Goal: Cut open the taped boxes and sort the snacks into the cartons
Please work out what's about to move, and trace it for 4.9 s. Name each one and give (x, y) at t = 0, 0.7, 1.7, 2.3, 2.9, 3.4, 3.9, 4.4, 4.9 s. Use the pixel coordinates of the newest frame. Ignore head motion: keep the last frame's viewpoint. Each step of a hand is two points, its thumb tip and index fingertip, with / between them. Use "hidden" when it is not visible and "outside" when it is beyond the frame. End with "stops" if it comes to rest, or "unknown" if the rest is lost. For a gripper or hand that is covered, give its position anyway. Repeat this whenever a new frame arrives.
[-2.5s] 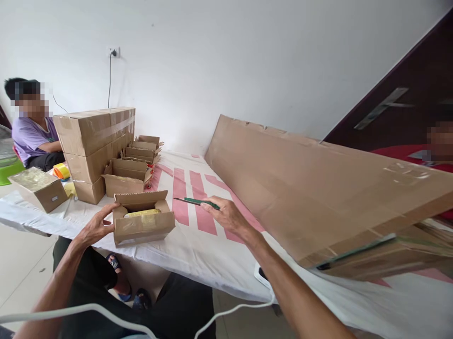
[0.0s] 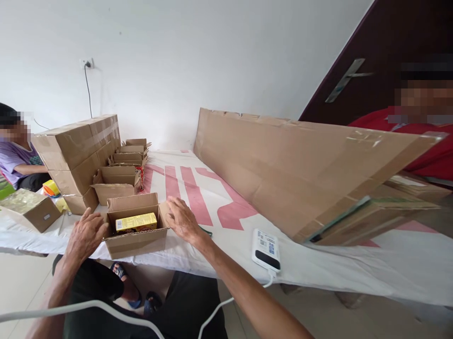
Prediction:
yellow snack box: (136, 223) (136, 223) (137, 219) (133, 217) (125, 206) (127, 193) (129, 186) (127, 185) (128, 181)
left hand: (105, 225)/(106, 225) (120, 239)/(113, 218) (119, 237)/(113, 217) (119, 229)/(115, 206) (117, 213)/(109, 211) (123, 199)/(116, 200) (124, 195)/(123, 199) (125, 200)/(123, 196) (124, 195)/(123, 192)
right hand: (168, 214)/(162, 201) (153, 225)/(152, 222) (154, 213)/(151, 210) (146, 208)/(140, 203) (149, 208)/(144, 199) (137, 208)/(135, 202) (141, 200)/(140, 188) (140, 199)/(139, 188) (138, 192)/(138, 183)

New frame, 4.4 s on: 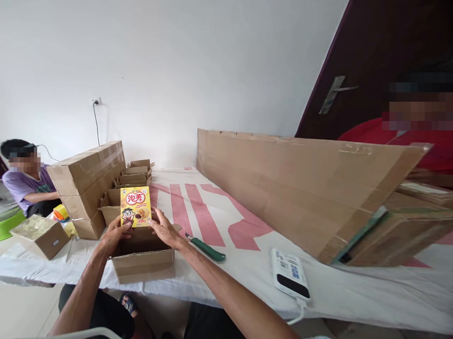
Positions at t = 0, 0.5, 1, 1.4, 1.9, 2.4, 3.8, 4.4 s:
small cardboard box with notched flaps: (143, 254) (143, 254) (143, 254) (143, 254) (143, 254) (143, 254) (143, 252) (156, 252)
yellow snack box: (135, 206) (135, 202) (136, 200) (137, 201) (136, 200) (137, 199) (108, 199) (106, 208)
left hand: (133, 221)/(132, 217) (132, 216)/(131, 214) (135, 218)/(133, 213) (134, 217)/(133, 213) (134, 217)/(133, 213) (135, 216)/(133, 212) (107, 214)/(106, 209) (103, 221)/(95, 213)
right hand: (148, 221)/(147, 208) (146, 214)/(146, 204) (145, 212)/(145, 202) (146, 212)/(145, 202) (145, 211)/(145, 202) (147, 210)/(146, 201) (170, 241)/(165, 227) (181, 234)/(178, 236)

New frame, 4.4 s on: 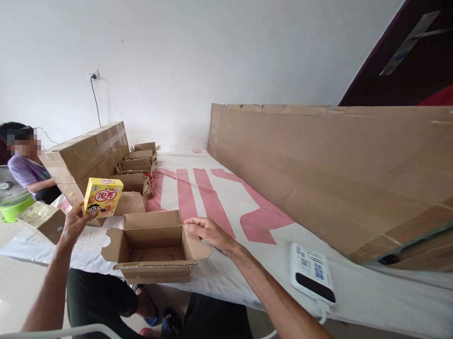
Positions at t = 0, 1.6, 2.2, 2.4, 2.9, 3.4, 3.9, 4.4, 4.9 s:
small cardboard box with notched flaps: (154, 249) (157, 245) (157, 245) (157, 245) (157, 245) (157, 245) (157, 245) (146, 224) (126, 195)
yellow snack box: (103, 198) (131, 210) (135, 201) (136, 195) (137, 192) (135, 194) (137, 192) (137, 192) hidden
open cardboard carton: (130, 193) (130, 193) (132, 181) (133, 177) (135, 174) (131, 180) stops
left hand: (100, 212)/(93, 203) (125, 217)/(127, 206) (131, 209)/(132, 197) (133, 203)/(133, 192) (134, 199)/(135, 187) (128, 198)/(133, 188) (126, 195)/(127, 196) (131, 233)/(138, 233) (113, 205)/(119, 203)
right hand: (183, 227)/(181, 227) (206, 240)/(196, 228) (213, 242)/(213, 237) (214, 242)/(213, 237) (215, 243)/(212, 236) (212, 241)/(211, 237) (210, 238)/(209, 236) (208, 234)/(208, 233) (209, 235)/(208, 232)

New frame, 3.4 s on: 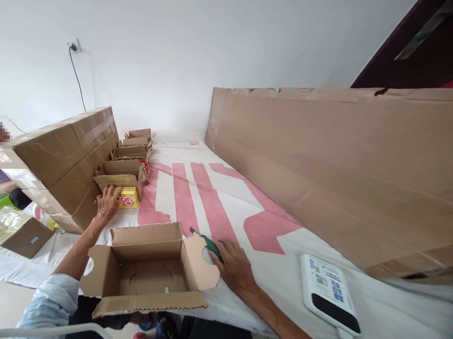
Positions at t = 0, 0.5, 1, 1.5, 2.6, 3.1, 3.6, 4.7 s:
small cardboard box with notched flaps: (150, 271) (150, 271) (137, 239) (114, 200) (107, 216) stops
left hand: (116, 201)/(122, 189) (110, 205)/(112, 204) (118, 250)/(127, 248) (97, 211)/(104, 208) (99, 263)/(95, 252) (142, 240)/(143, 223) (137, 241)/(139, 221) (72, 263)/(75, 259)

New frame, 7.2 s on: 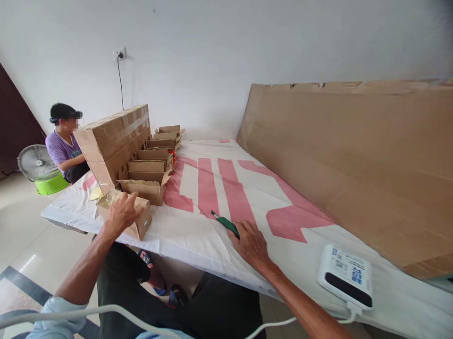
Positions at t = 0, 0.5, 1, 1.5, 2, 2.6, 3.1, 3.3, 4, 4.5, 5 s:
small taped cardboard box: (126, 214) (132, 213) (164, 218) stops
left hand: (139, 204)/(134, 195) (117, 203)/(112, 200) (139, 214)/(138, 209) (137, 214)/(138, 210) (135, 212)/(136, 209) (137, 207)/(138, 205) (139, 205)/(138, 207) (140, 205)/(139, 206) (140, 208)/(143, 207) (139, 208)/(142, 210) (137, 206)/(139, 208)
right hand: (230, 229)/(229, 228) (230, 227)/(229, 225) (230, 227)/(230, 226) (191, 212)/(188, 202) (188, 217)/(187, 205) (188, 219)/(188, 206) stops

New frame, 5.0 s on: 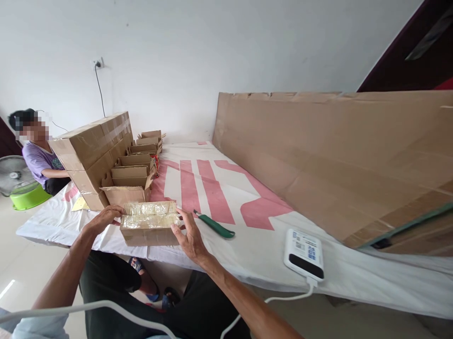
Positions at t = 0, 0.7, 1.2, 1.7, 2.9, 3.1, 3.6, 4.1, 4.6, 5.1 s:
green utility knife: (215, 226) (215, 226) (215, 226) (215, 226) (210, 224) (215, 217) (144, 225) (137, 226) (134, 224) (157, 219)
small taped cardboard box: (149, 222) (150, 225) (152, 225) (153, 226) (154, 230) stops
left hand: (121, 215)/(125, 216) (129, 225)/(130, 221) (129, 226)/(132, 217) (131, 223)/(133, 221) (128, 235)/(133, 227) (129, 236)/(133, 226) (131, 237)/(135, 222) (133, 238)/(137, 222) (131, 237)/(136, 220) (129, 238)/(138, 224)
right hand: (173, 224)/(174, 209) (173, 227)/(177, 209) (172, 230)/(180, 212) (173, 234)/(177, 216) (215, 229)/(213, 230) (217, 217)/(214, 219) (154, 224)/(150, 226) (147, 222)/(145, 227) (144, 221)/(149, 226) (164, 217)/(166, 223)

